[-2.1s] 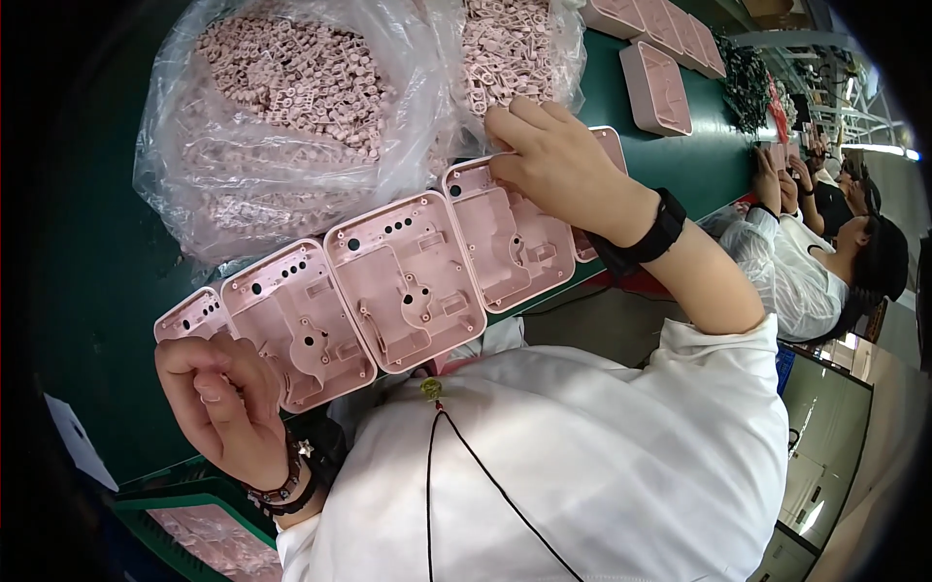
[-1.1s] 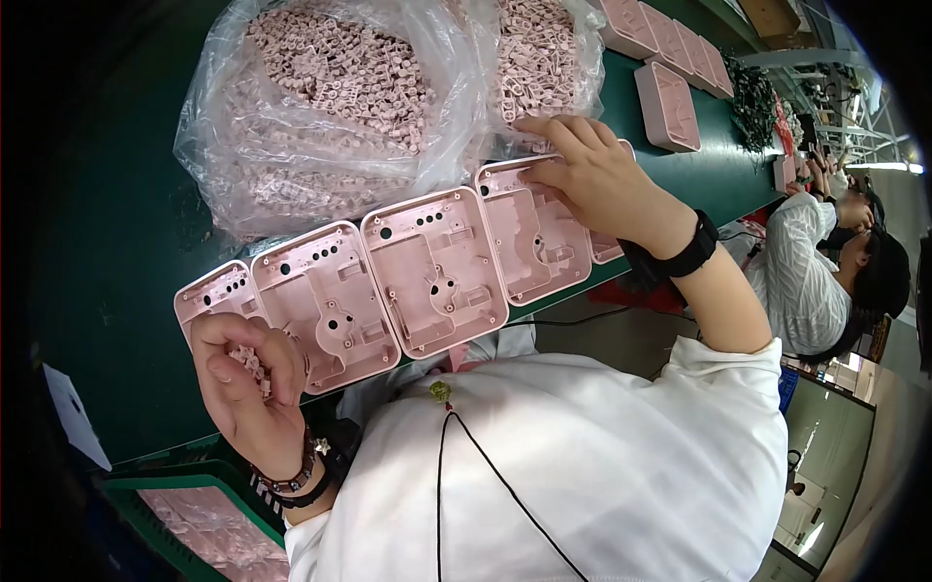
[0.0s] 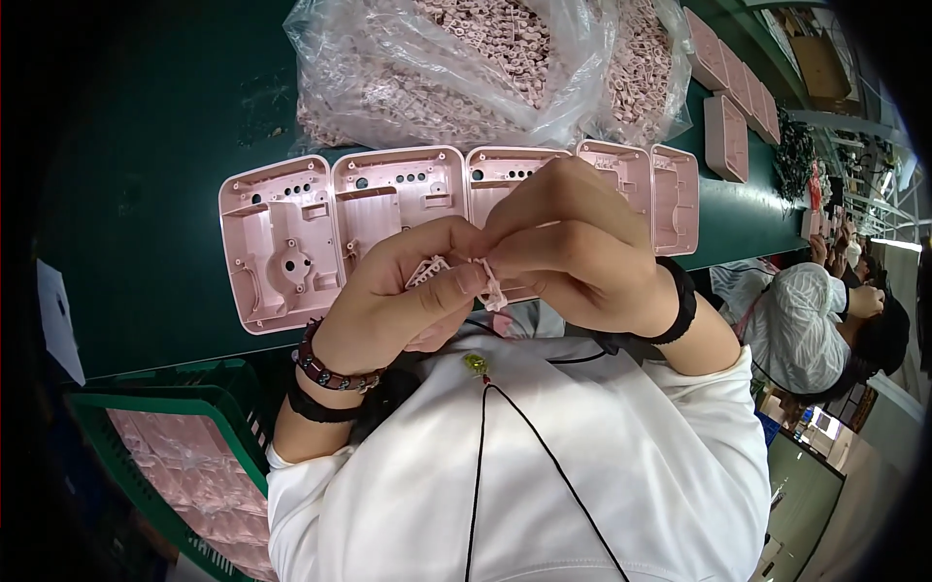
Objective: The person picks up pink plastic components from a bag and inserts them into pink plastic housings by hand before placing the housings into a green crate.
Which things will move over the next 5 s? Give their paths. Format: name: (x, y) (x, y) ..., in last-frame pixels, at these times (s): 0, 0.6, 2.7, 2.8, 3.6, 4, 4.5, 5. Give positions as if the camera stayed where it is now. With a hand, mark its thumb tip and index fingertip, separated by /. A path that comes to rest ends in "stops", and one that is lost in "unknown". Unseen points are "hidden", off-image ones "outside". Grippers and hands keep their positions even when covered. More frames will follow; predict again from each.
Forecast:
handful of small pink plastic button strips: (427, 272) (424, 289) (371, 283) (361, 277) (188, 299) (240, 323) hidden hidden
small pink plastic button strip: (491, 285) (510, 248) hidden hidden hidden hidden hidden hidden
small pink plastic button strip: hidden hidden hidden hidden hidden (214, 260) (298, 287) (324, 320)
left hand: (480, 263)/(487, 271) (491, 309)/(444, 266) (398, 261)/(415, 284) (383, 251)/(404, 277) (148, 351)/(197, 251) (169, 285)/(237, 212) (262, 300)/(357, 252) (300, 348)/(332, 266)
right hand: (499, 268)/(496, 248) (532, 276)/(545, 257) (465, 296)/(450, 287) (464, 295)/(450, 285) (437, 172)/(436, 168) (451, 149)/(436, 148) (385, 286)/(345, 254) (361, 301)/(311, 299)

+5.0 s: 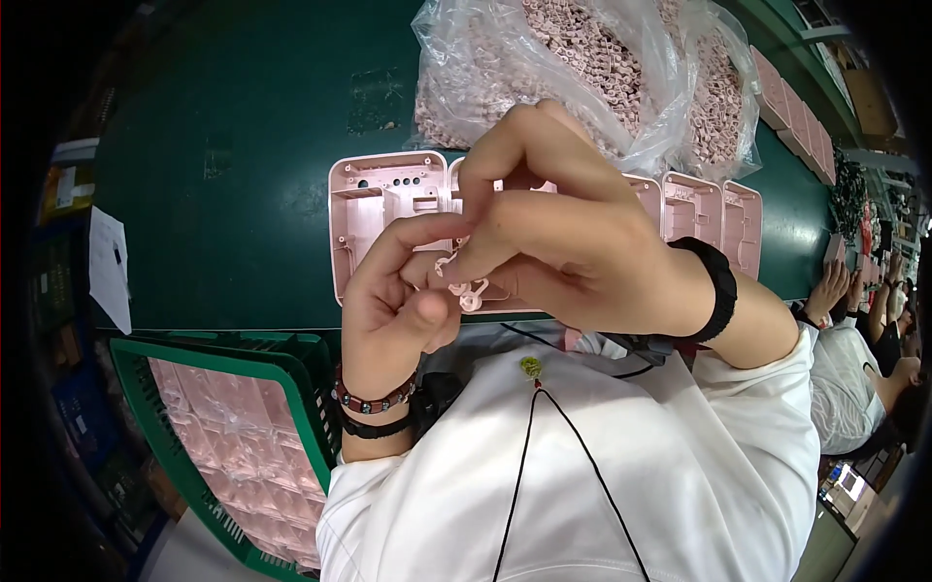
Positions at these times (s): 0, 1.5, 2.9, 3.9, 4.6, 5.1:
small pink plastic button strip: (463, 282) hidden hidden (476, 136) stops
handful of small pink plastic buttons: hidden hidden hidden (707, 180) (710, 252) (709, 280)
left hand: (435, 304)/(459, 245) (217, 325)/(232, 298) outside (647, 178)/(677, 179) (739, 251)/(731, 243) (736, 287)/(719, 274)
right hand: (484, 277)/(455, 263) (420, 186)/(417, 174) (641, 22)/(631, 10) (667, 234)/(670, 207) (725, 266)/(736, 248) (727, 282)/(745, 268)

